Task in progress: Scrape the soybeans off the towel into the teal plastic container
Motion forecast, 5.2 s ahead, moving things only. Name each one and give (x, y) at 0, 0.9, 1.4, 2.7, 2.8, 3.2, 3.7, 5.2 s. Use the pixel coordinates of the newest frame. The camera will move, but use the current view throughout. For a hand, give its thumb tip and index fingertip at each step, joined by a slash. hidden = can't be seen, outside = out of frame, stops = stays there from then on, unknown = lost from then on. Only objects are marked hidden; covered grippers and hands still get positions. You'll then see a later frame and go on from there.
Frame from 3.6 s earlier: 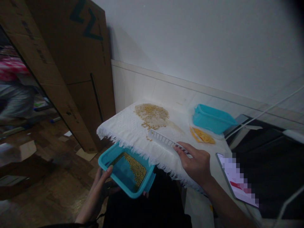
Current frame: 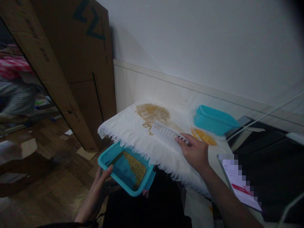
white slotted plastic scraper: (171, 136) (154, 145) (163, 133) (159, 134) (158, 137) (152, 151) (168, 128) (172, 131)
right hand: (178, 137)/(176, 136) (163, 146)/(159, 146) (171, 136)/(169, 136) (167, 135)/(164, 134) (166, 137)/(163, 137) (162, 151)/(158, 152) (176, 128)/(174, 126) (179, 130)/(178, 128)

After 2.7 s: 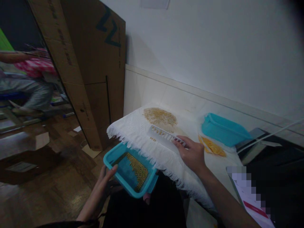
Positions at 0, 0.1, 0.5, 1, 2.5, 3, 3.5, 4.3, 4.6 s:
white slotted plastic scraper: (167, 139) (166, 141) (160, 154) (175, 133) (179, 137) (179, 138) (174, 139) (160, 151) (173, 134)
right hand: (175, 140)/(172, 139) (174, 142)/(171, 142) (170, 155)/(166, 156) (184, 134)/(182, 132) (187, 137)/(186, 134) (188, 138)/(187, 134) (183, 140)/(181, 137) (171, 152)/(168, 152) (181, 137)/(179, 136)

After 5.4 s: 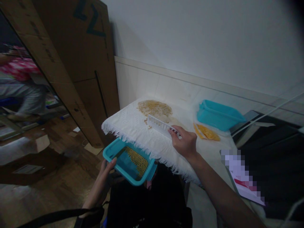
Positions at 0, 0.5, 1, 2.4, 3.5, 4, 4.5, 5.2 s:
white slotted plastic scraper: (163, 127) (159, 133) (139, 147) (149, 130) (176, 127) (173, 128) (171, 130) (157, 147)
right hand: (171, 129)/(168, 128) (167, 135)/(164, 134) (159, 152)/(151, 153) (157, 129)/(154, 129) (184, 128)/(183, 127) (181, 129)/(180, 128) (179, 132)/(179, 131) (169, 148)/(164, 150)

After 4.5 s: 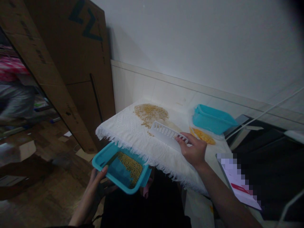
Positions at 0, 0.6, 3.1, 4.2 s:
white slotted plastic scraper: (169, 136) (154, 153) (174, 131) (174, 132)
right hand: (177, 137)/(176, 136) (167, 155)/(162, 157) (184, 133)/(183, 133) (182, 136)/(180, 136)

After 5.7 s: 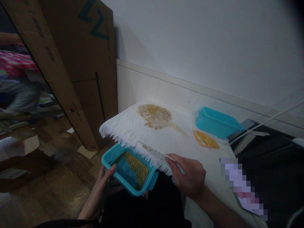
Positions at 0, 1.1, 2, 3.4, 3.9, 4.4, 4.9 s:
white slotted plastic scraper: (157, 155) (174, 131) (173, 135) (170, 139) (162, 146) (156, 154) (170, 132)
right hand: (170, 157)/(165, 158) (182, 135)/(180, 134) (181, 137)/(179, 136) (179, 142)/(176, 142) (173, 147)/(170, 149) (169, 156)/(163, 158) (177, 134)/(174, 134)

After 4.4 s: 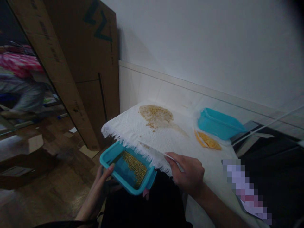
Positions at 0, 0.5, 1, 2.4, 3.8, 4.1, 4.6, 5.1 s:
white slotted plastic scraper: (157, 154) (171, 132) (168, 133) (155, 139) (164, 133) (164, 135) (162, 136) (162, 138)
right hand: (171, 157)/(164, 158) (179, 135)/(176, 135) (177, 135)/(173, 135) (165, 141)/(161, 142) (172, 134)/(169, 133) (172, 136)/(169, 136) stops

